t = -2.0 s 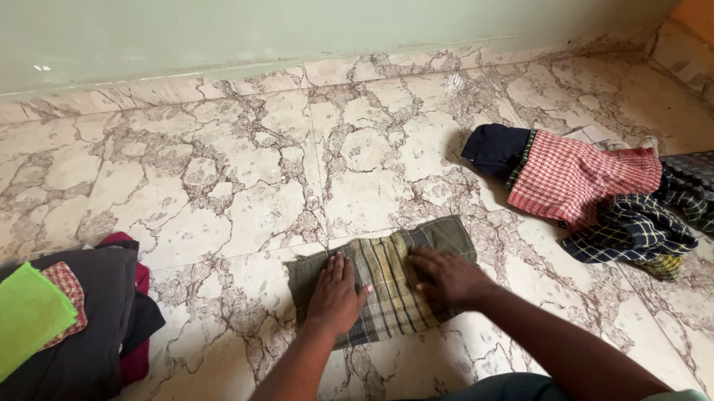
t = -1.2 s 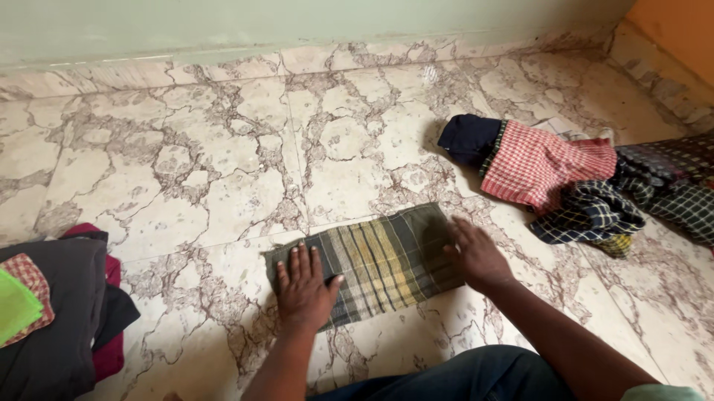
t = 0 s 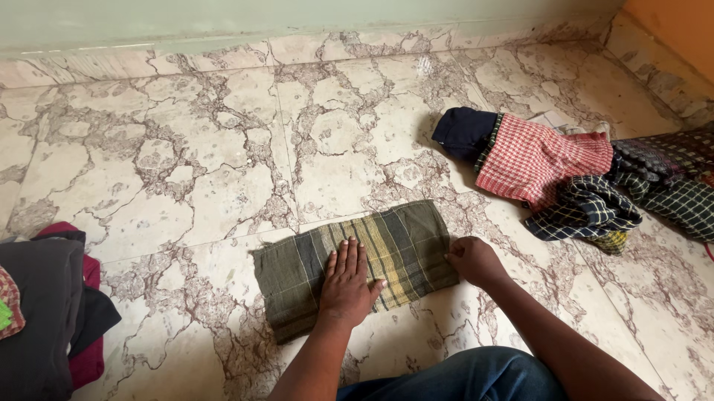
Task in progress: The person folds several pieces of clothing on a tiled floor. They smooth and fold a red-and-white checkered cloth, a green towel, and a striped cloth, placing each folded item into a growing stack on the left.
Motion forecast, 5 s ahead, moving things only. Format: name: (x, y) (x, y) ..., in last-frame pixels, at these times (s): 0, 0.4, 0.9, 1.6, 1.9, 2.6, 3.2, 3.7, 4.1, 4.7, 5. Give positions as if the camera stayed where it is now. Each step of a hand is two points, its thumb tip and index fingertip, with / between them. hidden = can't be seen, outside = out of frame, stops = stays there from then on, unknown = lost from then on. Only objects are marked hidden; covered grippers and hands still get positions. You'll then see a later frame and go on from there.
right hand: (449, 256)/(454, 254) (456, 241)/(456, 244) (458, 250)/(456, 257) (468, 264)/(462, 265) (478, 276)/(478, 273) (374, 263)/(376, 230) (353, 269)/(348, 239) (386, 273)/(403, 235) (377, 294)/(388, 249) (447, 273)/(456, 279) (445, 265)/(451, 274)

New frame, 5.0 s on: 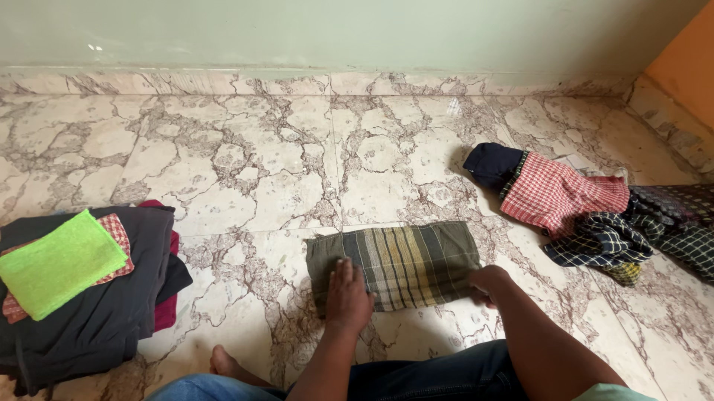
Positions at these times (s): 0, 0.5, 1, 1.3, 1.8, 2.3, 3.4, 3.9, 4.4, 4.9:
olive green striped plaid cloth: (394, 267) (383, 265) (359, 262) (357, 263) (350, 269) (350, 268) (343, 267) stops
left hand: (374, 292)/(355, 263) (380, 282)/(358, 262) (345, 245)/(324, 255) (332, 245)/(328, 240) (314, 256)/(308, 250) (309, 263)/(303, 255) (354, 292)/(319, 269) (312, 295)/(297, 291) (345, 287)/(336, 261) (343, 282)/(328, 258)
right hand: (468, 280)/(472, 289) (443, 241)/(446, 245) (358, 292)/(354, 281) (348, 292)/(345, 281) (340, 336)/(323, 317) (342, 334)/(327, 318) (370, 280)/(375, 254) (368, 281)/(371, 254) (361, 285)/(354, 257) (364, 267)/(367, 243)

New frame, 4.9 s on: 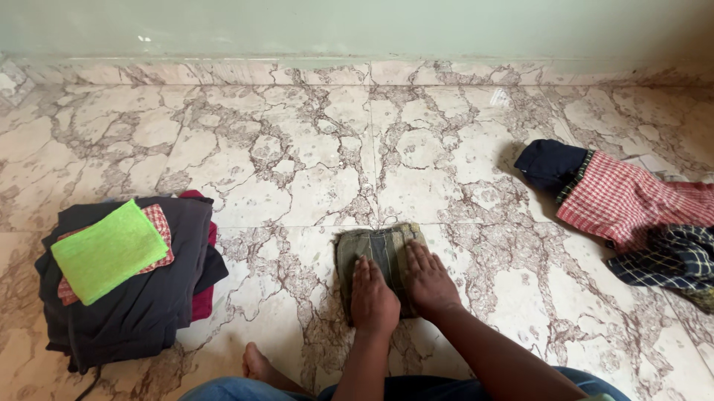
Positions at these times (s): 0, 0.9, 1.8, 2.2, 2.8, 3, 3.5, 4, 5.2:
olive green striped plaid cloth: (385, 270) (385, 270) (385, 270) (385, 270) (385, 270) (385, 270) (385, 270) (387, 270) (400, 268)
left hand: (382, 285)/(367, 259) (379, 282)/(353, 263) (378, 281)/(362, 260) (377, 280)/(363, 256) (364, 277)/(350, 251) (375, 274)/(361, 252) (374, 273)/(357, 251) (389, 284)/(381, 266) (395, 291)/(384, 268)
right hand: (405, 272)/(409, 246) (408, 269)/(414, 243) (396, 273)/(401, 247) (389, 277)/(392, 250) (398, 270)/(402, 245) (400, 264)/(406, 240) (426, 254)/(429, 239) (420, 261)/(427, 256) (428, 255)/(435, 245)

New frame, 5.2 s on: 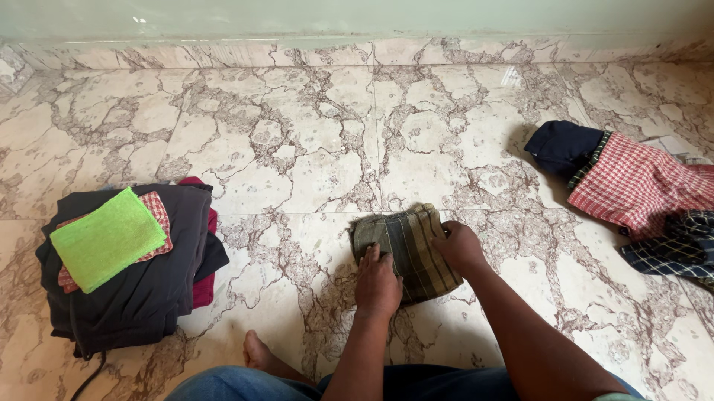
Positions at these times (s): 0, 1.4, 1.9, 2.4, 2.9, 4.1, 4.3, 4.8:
olive green striped plaid cloth: (404, 254) (359, 244) (378, 247) (386, 247) (382, 245) (375, 247) (376, 250) (367, 243)
left hand: (399, 277)/(388, 255) (337, 216)/(331, 217) (364, 219)/(365, 221) (351, 240)/(332, 245) (379, 238)/(365, 223) (344, 243)/(337, 236) (333, 241)/(329, 236) (323, 231)/(323, 221)
right hand: (433, 241)/(440, 231) (353, 297)/(356, 253) (398, 253)/(416, 241) (422, 239)/(427, 239) (405, 236)/(408, 213) (421, 245)/(406, 222) (413, 235)/(408, 234) (404, 225)/(402, 217)

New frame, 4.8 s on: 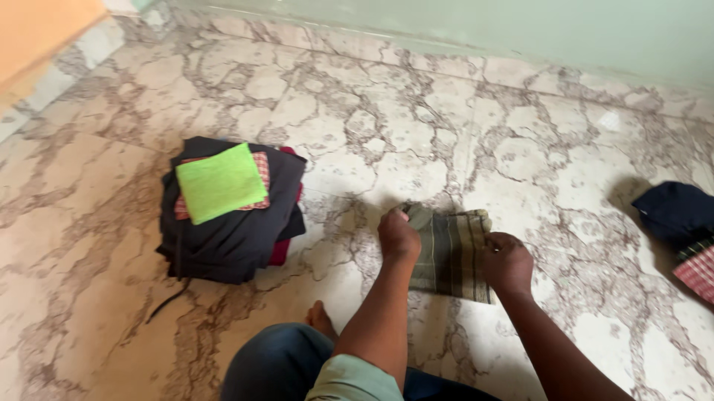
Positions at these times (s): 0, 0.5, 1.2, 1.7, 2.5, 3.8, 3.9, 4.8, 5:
olive green striped plaid cloth: (446, 252) (376, 193) (255, 169) (250, 172) (238, 188) (238, 188) (238, 188) (238, 188) hidden
left hand: (402, 228)/(404, 219) (315, 178)/(316, 168) (162, 161)/(159, 146) (218, 197)/(191, 170) (195, 226)/(195, 192) (284, 184)/(258, 150) (307, 182)/(284, 149) (526, 203)/(501, 166) (553, 213)/(527, 175)
right hand: (487, 245)/(487, 237) (403, 184)/(407, 172) (260, 148)/(265, 136) (228, 194)/(237, 165) (229, 222)/(222, 192) (306, 194)/(325, 166) (336, 190)/(358, 162) (609, 226)/(644, 213) (667, 250)/(703, 239)

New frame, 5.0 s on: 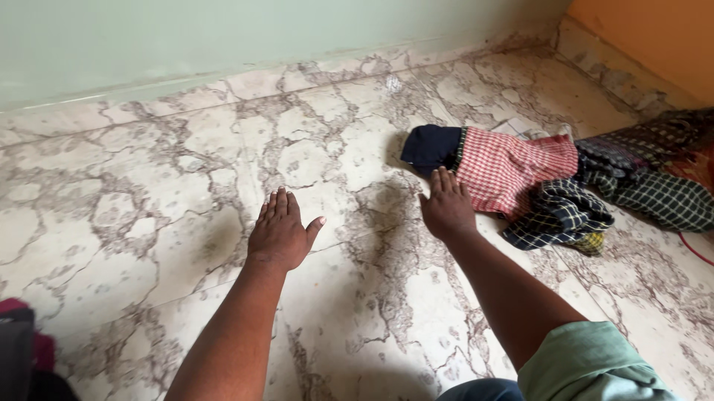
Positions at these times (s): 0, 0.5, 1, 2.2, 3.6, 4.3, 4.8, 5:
red-and-white checkered cloth: (511, 169) (511, 169) (511, 169) (413, 224) (339, 251) stops
left hand: (321, 218)/(286, 191) (357, 210)/(324, 186) (380, 206)/(350, 180) (369, 221)/(370, 220) (348, 282)/(327, 249) (375, 304)/(350, 257) (359, 247)/(362, 267) (348, 255)/(349, 253)
right hand: (421, 194)/(438, 171) (445, 191)/(452, 170) (456, 177)/(465, 164) (371, 268)/(360, 254) (384, 267)/(391, 243) (392, 263)/(394, 249) (369, 268)/(363, 262) (383, 247)/(386, 247)

